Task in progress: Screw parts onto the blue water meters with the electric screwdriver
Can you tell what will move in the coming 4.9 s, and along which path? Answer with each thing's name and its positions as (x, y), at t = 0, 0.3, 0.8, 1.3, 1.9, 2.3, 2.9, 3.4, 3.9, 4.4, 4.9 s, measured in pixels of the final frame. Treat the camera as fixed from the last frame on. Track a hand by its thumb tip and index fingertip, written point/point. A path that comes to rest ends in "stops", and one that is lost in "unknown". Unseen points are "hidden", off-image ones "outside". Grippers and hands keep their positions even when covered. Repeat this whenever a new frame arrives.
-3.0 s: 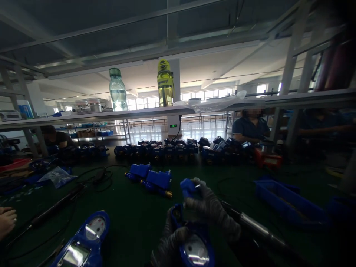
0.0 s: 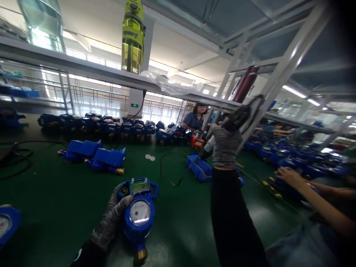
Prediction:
black and silver electric screwdriver: hidden (227, 144) (153, 145) (143, 146) (142, 147) (140, 134) (124, 140) (124, 139) (131, 135) (166, 171) (168, 175)
left hand: (134, 193)/(128, 183) (134, 192)/(128, 182) (132, 193)/(127, 182) (130, 193)/(126, 183) (130, 192)/(128, 182) (130, 195)/(125, 184) (130, 195)/(126, 185) (131, 195)/(125, 185) (130, 195)/(125, 185) (135, 196)/(132, 183) (111, 252)/(112, 246)

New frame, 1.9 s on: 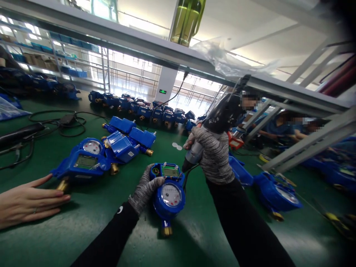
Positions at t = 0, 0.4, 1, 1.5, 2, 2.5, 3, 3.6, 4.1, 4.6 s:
black and silver electric screwdriver: (210, 132) (207, 117) (182, 122) (179, 121) (186, 117) (195, 164) (198, 169) stops
left hand: (165, 175)/(161, 165) (165, 178)/(157, 166) (165, 177)/(157, 167) (165, 178)/(156, 167) (165, 178)/(157, 166) (169, 180)/(164, 166) (141, 218)/(142, 213) (138, 193)/(139, 186) (135, 191)/(135, 189) outside
right hand: (190, 127)/(195, 130) (199, 105)/(200, 106) (172, 115)/(173, 116) (167, 117)/(171, 118) (173, 112)/(178, 117) (190, 167)/(188, 161) (203, 218)/(206, 204) (195, 218)/(196, 207) (201, 217)/(201, 206) outside/(187, 266)

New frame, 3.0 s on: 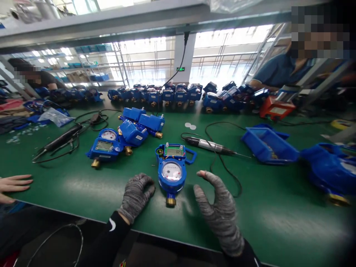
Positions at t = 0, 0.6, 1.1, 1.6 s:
left hand: (152, 188)/(152, 184) (149, 169)/(150, 164) (146, 167)/(147, 167) (186, 242)/(193, 240)
right hand: (199, 187)/(203, 176) (196, 189)/(198, 180) (202, 188)/(204, 180) (192, 232)/(181, 223)

